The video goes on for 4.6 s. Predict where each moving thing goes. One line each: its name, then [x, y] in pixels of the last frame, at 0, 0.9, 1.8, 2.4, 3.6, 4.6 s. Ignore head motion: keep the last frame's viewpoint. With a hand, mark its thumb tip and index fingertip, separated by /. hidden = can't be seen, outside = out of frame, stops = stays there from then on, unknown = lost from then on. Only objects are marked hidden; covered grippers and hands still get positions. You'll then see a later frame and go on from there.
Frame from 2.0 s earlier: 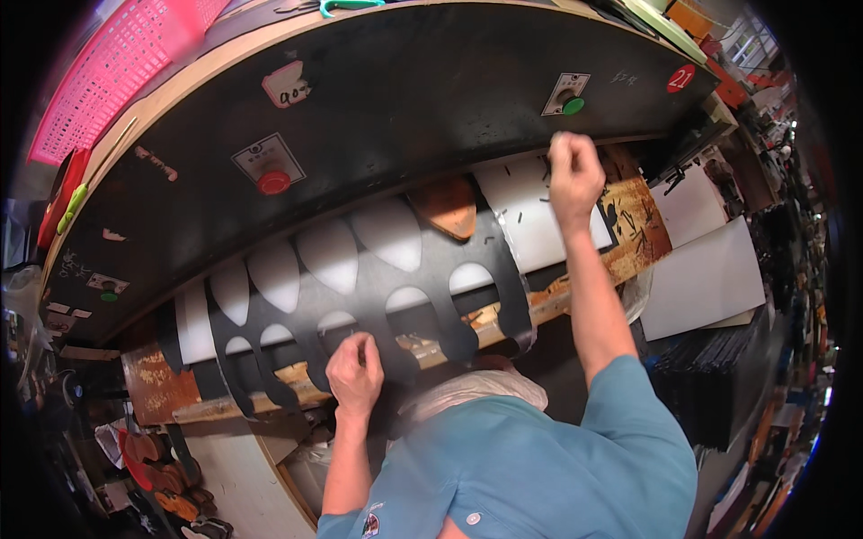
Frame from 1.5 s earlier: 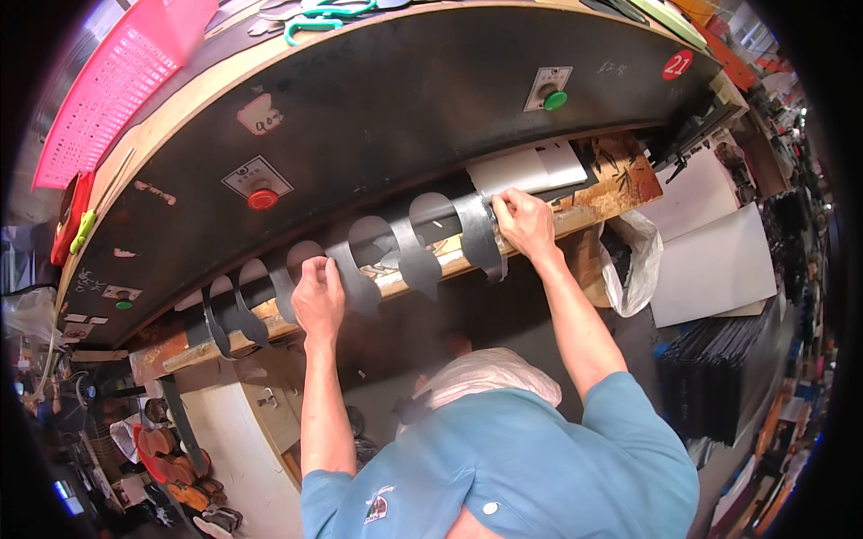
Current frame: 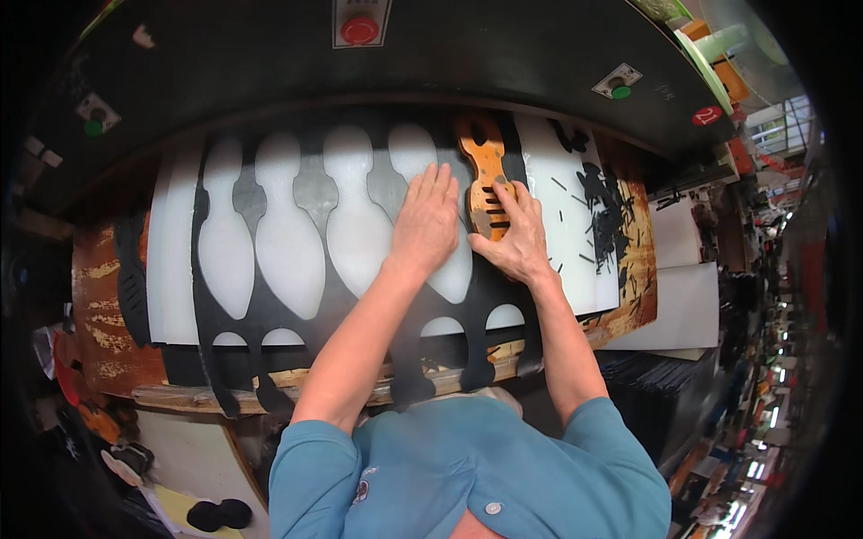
orange sole-shaped cutting die: [485, 178] [529, 191] [530, 193] [524, 191] [503, 238] [268, 201]
black rubber sheet with cutouts: hidden hidden hidden hidden [360, 237] [337, 228]
black slotted rubber sole: hidden [434, 193] [136, 237] [137, 261] stops
left hand: [451, 206]/[449, 179] [400, 210]/[418, 224] [123, 273]/[113, 268] [387, 141]/[371, 130] [417, 322]/[407, 319] [251, 241]/[233, 213]
right hand: [477, 238]/[500, 186] [547, 213]/[522, 182] [529, 248]/[545, 204] [513, 247]/[535, 204] [502, 299]/[513, 250] [299, 273]/[280, 211]

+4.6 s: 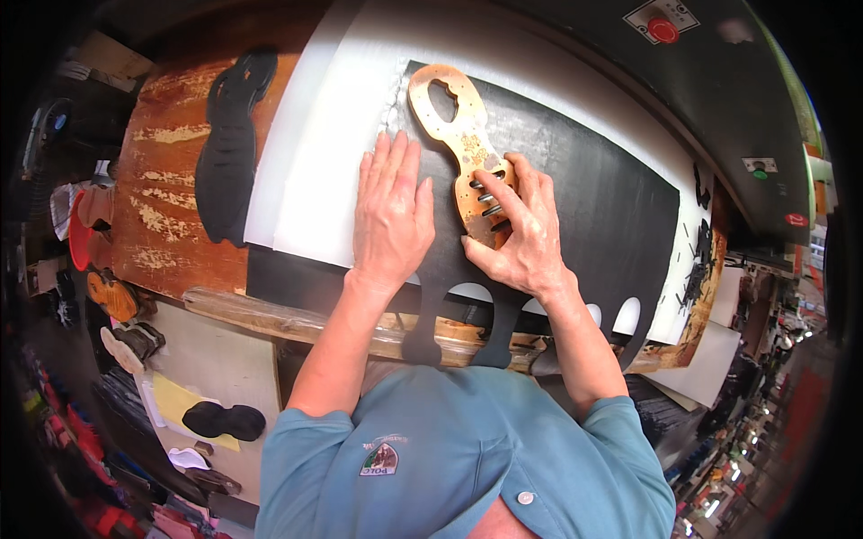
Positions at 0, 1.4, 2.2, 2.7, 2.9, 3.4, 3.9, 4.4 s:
orange sole-shaped cutting die: [467, 151] [476, 214] [476, 214] [476, 214] [476, 214] [497, 163] [539, 178] [545, 185]
black rubber sheet with cutouts: [539, 216] [549, 266] [523, 284] [509, 249] [522, 261] [538, 249] stops
black slotted rubber sole: hidden hidden hidden hidden hidden hidden [515, 158] [408, 177]
sliding wooden table with white cutting board: [485, 202] [521, 234] [509, 255] [487, 240] [494, 245] [504, 214] stops
left hand: [426, 185]/[413, 144] [428, 293]/[429, 297] [442, 283]/[422, 290] [449, 309]/[434, 321] [462, 310]/[447, 317] [448, 216]/[443, 181] [559, 269]/[539, 204] [358, 224]/[363, 204]
right hand: [472, 238]/[479, 169] [752, 303]/[740, 297] [604, 323]/[604, 326] [617, 322]/[608, 332] [578, 292]/[589, 277] [512, 256]/[517, 177] [555, 240]/[539, 179] [577, 239]/[544, 181]

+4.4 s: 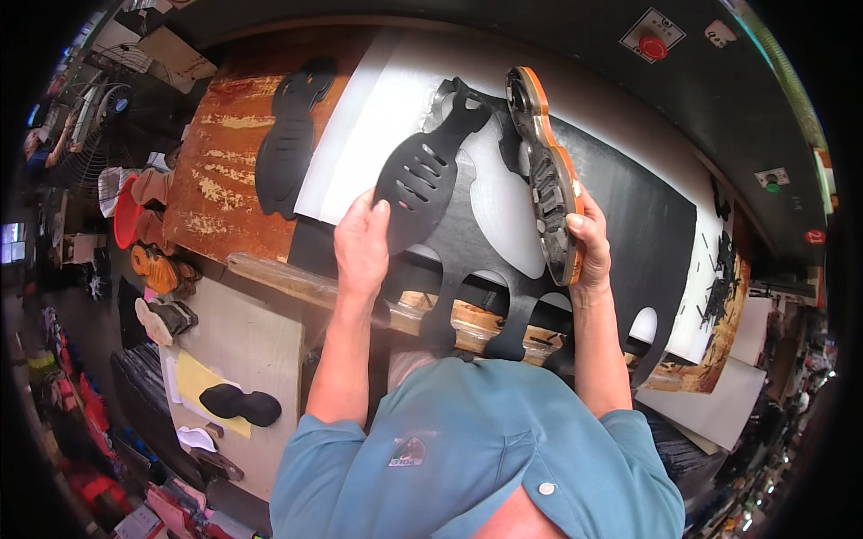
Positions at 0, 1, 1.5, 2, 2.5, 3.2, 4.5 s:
orange sole-shaped cutting die: [545, 172] [566, 186] [559, 184] [556, 187] [572, 223] hidden [500, 296]
black rubber sheet with cutouts: [539, 243] [539, 243] [539, 243] [546, 249] [561, 258] [561, 257] [507, 356]
black slotted rubber sole: [425, 168] [282, 130] stops
sliding wooden table with white cutting board: [512, 216] [512, 216] [512, 216] [533, 228] [556, 239] [547, 239] [507, 314]
left hand: [379, 206]/[387, 190] [248, 164]/[221, 156] [349, 168]/[330, 144] [475, 304]/[487, 295] [471, 276]/[476, 269] [494, 232]/[480, 228] [452, 282]/[441, 252]
right hand: [571, 220]/[549, 171] [570, 264]/[580, 209] [567, 264]/[572, 212] [572, 249]/[582, 227] [766, 330]/[754, 313] [681, 297]/[674, 301] [506, 366]/[519, 322]

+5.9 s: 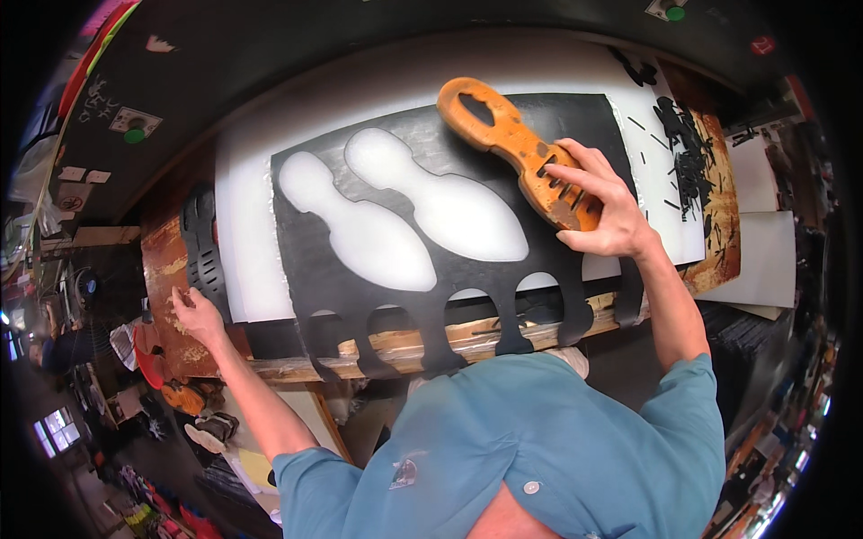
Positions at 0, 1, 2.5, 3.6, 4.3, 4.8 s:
orange sole-shaped cutting die: [523, 151] [531, 164] [555, 193] [501, 325] [687, 317] [619, 299]
black rubber sheet with cutouts: [452, 216] [466, 230] [458, 240] [454, 335] stops
black slotted rubber sole: [202, 253] [233, 363] stops
black slotted rubber sole: hidden hidden hidden hidden [690, 339] [617, 318]
sliding wooden table with white cutting board: [452, 195] [472, 209] [454, 210] [457, 278] stops
left hand: [193, 287]/[178, 284] [457, 309]/[460, 304] [447, 303]/[431, 317] [432, 313]/[413, 287] [412, 309]/[395, 286] [410, 311]/[396, 289]
right hand: [572, 234]/[549, 170] [571, 217]/[591, 165] [622, 271]/[620, 270] [546, 375]/[531, 322] [715, 351]/[679, 301] [608, 342]/[649, 287]

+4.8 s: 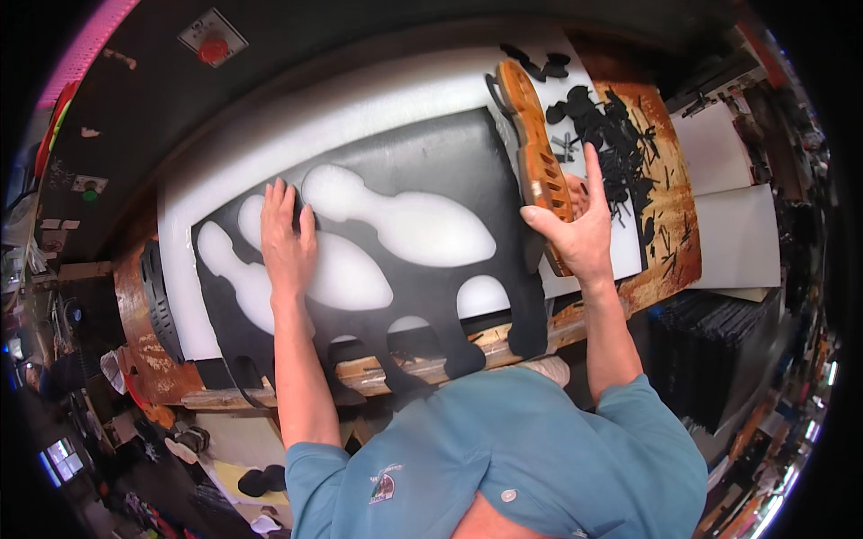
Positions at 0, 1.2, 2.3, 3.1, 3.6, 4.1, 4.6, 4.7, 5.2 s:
orange sole-shaped cutting die: [537, 159] [483, 181] [446, 194] [438, 188] [457, 220] [457, 220] [457, 220] [457, 220] [449, 205]
black slotted rubber sole: [515, 148] [452, 184] [275, 290] [153, 293] [156, 311] stops
pile of black rubber scraps: [614, 141] [614, 141] [614, 141] [614, 141] [613, 139] [614, 123] [614, 155] [615, 149] [617, 147]
left hand: [305, 209]/[289, 186] [343, 216]/[332, 190] [296, 290]/[303, 273] [162, 321]/[148, 319] [232, 288]/[217, 277] [228, 291]/[214, 279] [231, 289]/[217, 278] stops
right hand: [529, 207]/[579, 152] [504, 232]/[502, 167] [476, 252]/[481, 202] [464, 250]/[473, 203] [569, 146]/[566, 121] [518, 73]/[518, 68] [538, 210]/[533, 177] [567, 184]/[561, 158] [471, 278]/[471, 209]

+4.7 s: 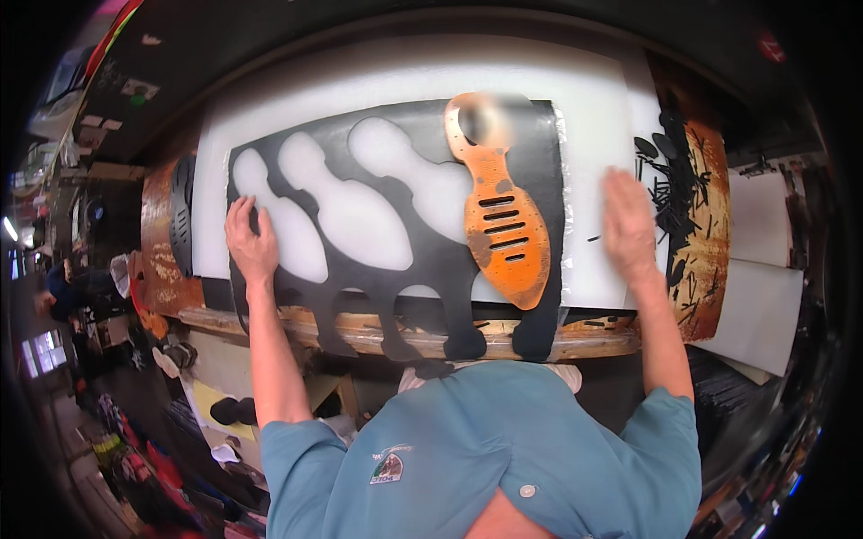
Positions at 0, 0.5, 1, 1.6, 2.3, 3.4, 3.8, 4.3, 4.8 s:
orange sole-shaped cutting die: [499, 202] [494, 186] [598, 142] [617, 162] stops
black rubber sheet with cutouts: [402, 222] [402, 222] [402, 222] [402, 222] [402, 222] [441, 276] [532, 344] [600, 463] outside
left hand: [261, 211]/[250, 198] [263, 208]/[251, 195] [260, 215]/[236, 210] [247, 224]/[230, 216] [264, 216]/[251, 205] [271, 238]/[277, 243] [386, 320]/[394, 305] [578, 446]/[586, 446] outside
right hand: [613, 203]/[614, 176] [495, 265]/[514, 196] [591, 198]/[601, 158] outside outside [477, 406]/[484, 380] [523, 462]/[528, 454] [538, 523]/[543, 520] outside

